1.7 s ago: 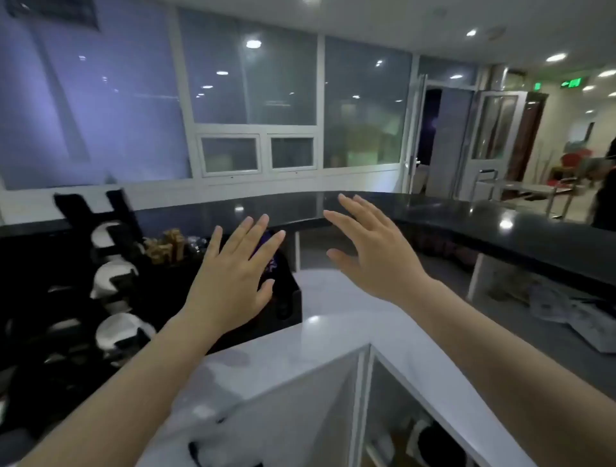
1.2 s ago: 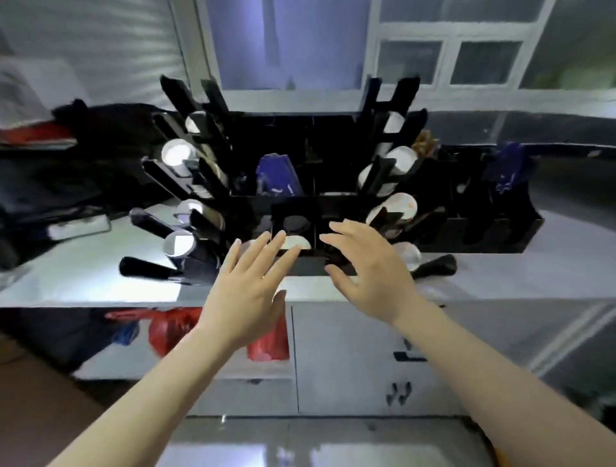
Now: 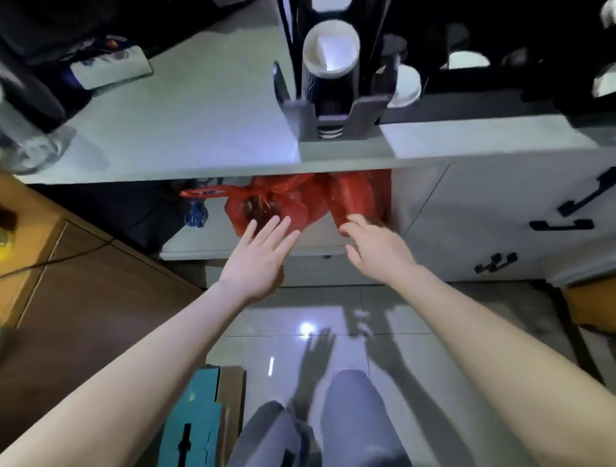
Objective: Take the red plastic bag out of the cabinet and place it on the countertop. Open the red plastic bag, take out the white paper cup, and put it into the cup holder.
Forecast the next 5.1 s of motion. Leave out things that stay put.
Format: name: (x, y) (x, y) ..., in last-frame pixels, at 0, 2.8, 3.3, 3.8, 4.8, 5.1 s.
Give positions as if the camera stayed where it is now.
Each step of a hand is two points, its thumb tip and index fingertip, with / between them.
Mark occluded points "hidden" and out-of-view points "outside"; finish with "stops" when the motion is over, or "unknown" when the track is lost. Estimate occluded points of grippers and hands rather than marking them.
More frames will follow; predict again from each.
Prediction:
red plastic bag of cup lids: (274, 202) (456, 323) outside outside outside outside
red plastic bag of paper cups: (358, 199) (563, 415) outside hidden hidden hidden
stack of white paper cups: hidden (559, 400) outside hidden hidden hidden
left hand: (278, 258)/(296, 223) (528, 300)/(502, 281) outside unknown
right hand: (347, 244)/(342, 226) (601, 372)/(608, 362) unknown

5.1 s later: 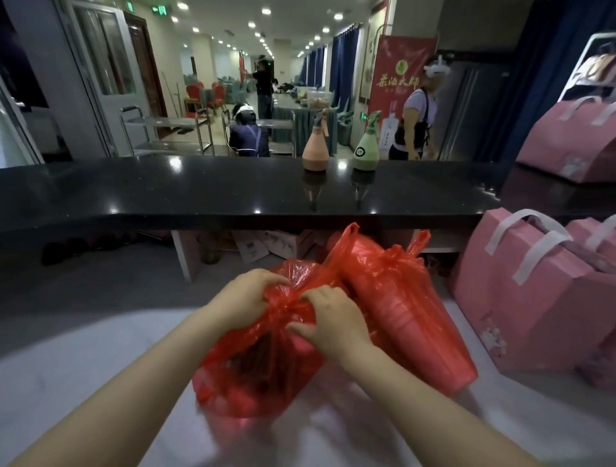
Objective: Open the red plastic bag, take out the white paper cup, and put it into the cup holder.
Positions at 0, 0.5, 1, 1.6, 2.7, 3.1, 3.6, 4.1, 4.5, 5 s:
red plastic bag of cup lids: (260, 351) (260, 352) (265, 339) (267, 341) (253, 333) (246, 351) (253, 365) (204, 344) (183, 338) (183, 338)
red plastic bag of paper cups: (404, 310) (404, 310) (404, 310) (404, 310) (404, 310) (404, 310) (404, 310) (404, 310) (404, 310) (382, 316)
stack of white paper cups: (409, 313) (409, 313) (409, 313) (409, 313) (409, 313) (409, 313) (409, 313) (409, 313) (409, 313) (391, 292)
left hand: (263, 303)/(291, 281) (260, 287)/(257, 290) (210, 283)/(213, 267) (175, 280)/(173, 283) (142, 301)/(152, 284) (195, 296)/(228, 296) (201, 366)/(212, 298) (159, 356)/(161, 289) (220, 324)/(223, 271) (293, 296)/(311, 265)
right hand: (288, 323)/(302, 299) (287, 306)/(291, 302) (281, 286)/(272, 254) (323, 280)/(313, 277) (332, 276)/(311, 251) (293, 308)/(275, 317) (284, 354)/(308, 356) (249, 368)/(251, 308) (251, 316)/(249, 295) (385, 301)/(375, 289)

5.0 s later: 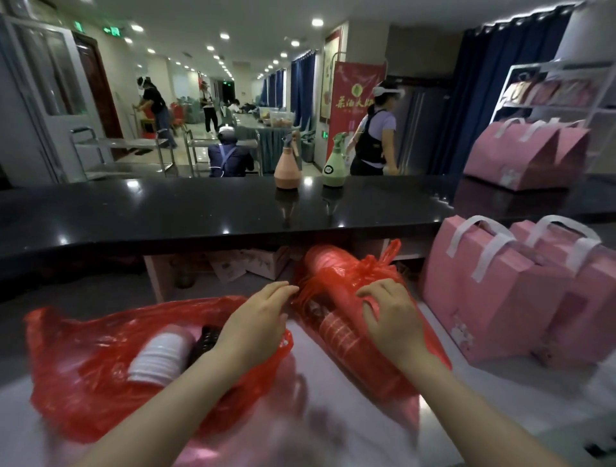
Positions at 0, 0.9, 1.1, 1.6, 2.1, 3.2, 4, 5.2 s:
red plastic bag of paper cups: (366, 323) (414, 300) (414, 302) (419, 303) (420, 299) (413, 297) (405, 297) (409, 321)
stack of white paper cups: (371, 299) (387, 316) (389, 319) (389, 320) (391, 314) (387, 316) (382, 302) (383, 298)
left hand: (282, 311)/(297, 279) (361, 279)/(367, 272) (345, 279)/(359, 275) (343, 273)/(360, 270) (337, 262)/(353, 259) (363, 270)/(373, 267) (307, 256)/(294, 251) (332, 297)/(347, 298)
right hand: (368, 307)/(359, 296) (373, 271)/(361, 254) (374, 276)/(364, 265) (388, 266)/(378, 264) (386, 261)/(377, 259) (378, 296)/(375, 266) (405, 262)/(391, 250) (456, 363)/(444, 352)

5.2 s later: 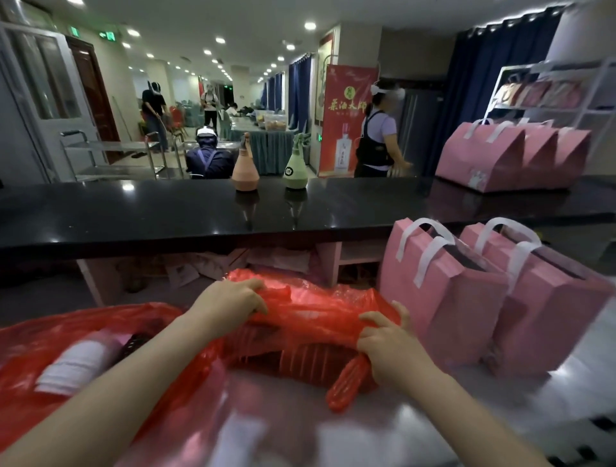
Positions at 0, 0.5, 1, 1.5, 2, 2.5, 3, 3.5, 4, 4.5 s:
red plastic bag of paper cups: (303, 332) (308, 333) (306, 334) (298, 326) (288, 326) (292, 326) (283, 324) stops
stack of white paper cups: (308, 306) (304, 319) (305, 315) (301, 302) (289, 301) (292, 301) (286, 301) (290, 300) (292, 295) (292, 294)
left hand: (254, 304)/(272, 306) (228, 324)/(239, 263) (272, 323)/(288, 305) (258, 313)/(273, 266) (266, 291)/(259, 271) (317, 312)/(325, 299) (322, 320)/(337, 293) (270, 307)/(273, 276) (265, 302)/(272, 264) (264, 303)/(270, 264)
right hand: (379, 375)/(367, 364) (359, 394)/(375, 356) (372, 361)/(364, 338) (360, 348)/(360, 297) (365, 337)/(360, 296) (348, 308)/(366, 309) (384, 360)/(375, 340) (368, 327)/(363, 303) (376, 350)/(363, 333) (360, 309)/(370, 310)

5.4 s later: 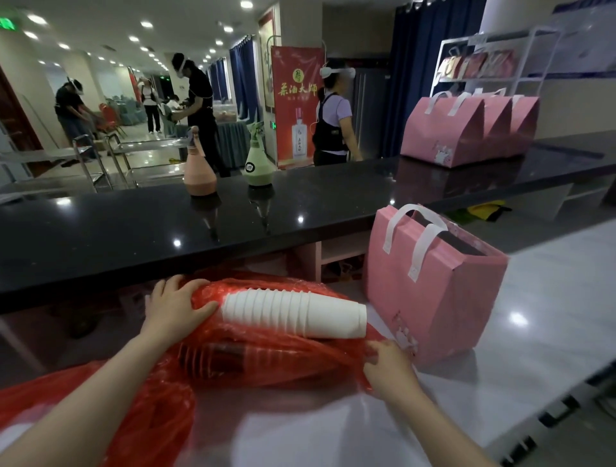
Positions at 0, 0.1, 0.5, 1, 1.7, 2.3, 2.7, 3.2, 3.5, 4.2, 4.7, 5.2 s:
red plastic bag of paper cups: (269, 339) (272, 340) (267, 338) (259, 338) (264, 347) (290, 350) stops
stack of white paper cups: (274, 311) (271, 311) (267, 310) (276, 299) (296, 318) (352, 325) (383, 346) (432, 362) outside hidden hidden hidden
left hand: (215, 303)/(206, 281) (212, 304)/(201, 278) (186, 311)/(192, 283) (154, 304)/(168, 278) (169, 300)/(171, 280) (245, 321)/(245, 303) (267, 328)/(253, 323) (254, 369)/(222, 348) outside unknown
right hand: (372, 366)/(355, 358) (369, 374)/(356, 374) (337, 321)/(347, 313) (346, 300)/(376, 292) (376, 307)/(389, 321) (422, 321)/(424, 328) (460, 334)/(465, 337) (515, 329)/(502, 315) outside/(579, 313) unknown

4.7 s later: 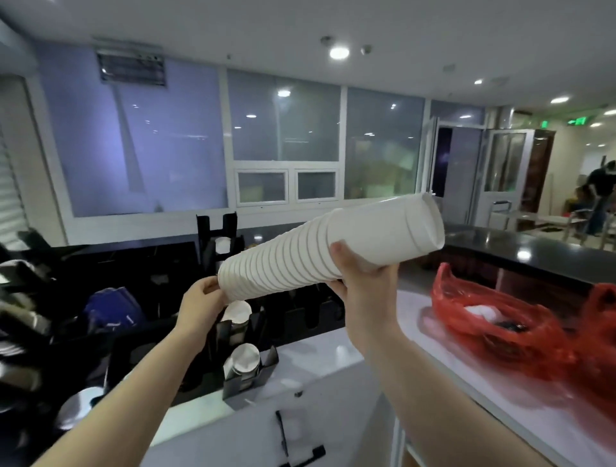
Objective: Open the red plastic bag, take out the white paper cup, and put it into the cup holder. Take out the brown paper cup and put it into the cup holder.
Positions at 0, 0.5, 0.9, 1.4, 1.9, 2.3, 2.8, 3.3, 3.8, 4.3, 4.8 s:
red plastic bag of paper cups: (597, 351) (597, 351) (597, 351) (597, 351) (597, 351) (597, 351) (597, 351) (597, 351) (597, 351) outside outside
stack of white paper cups: (329, 247) (253, 173) (238, 173) (226, 171) (213, 191) (211, 199) (217, 199) hidden hidden hidden hidden
left hand: (229, 296)/(230, 281) (198, 230)/(204, 226) (199, 228)/(206, 237) (202, 229)/(216, 245) (195, 239)/(206, 250) (195, 241)/(193, 229) (246, 264)/(245, 234) (437, 310)/(435, 279) (543, 299)/(558, 285) outside outside
right hand: (326, 243)/(363, 223) (238, 172)/(275, 149) (222, 161)/(255, 148) (205, 161)/(233, 145) (205, 193)/(231, 175) (201, 205)/(226, 186) (270, 251)/(278, 228) (520, 330)/(510, 319) outside outside outside

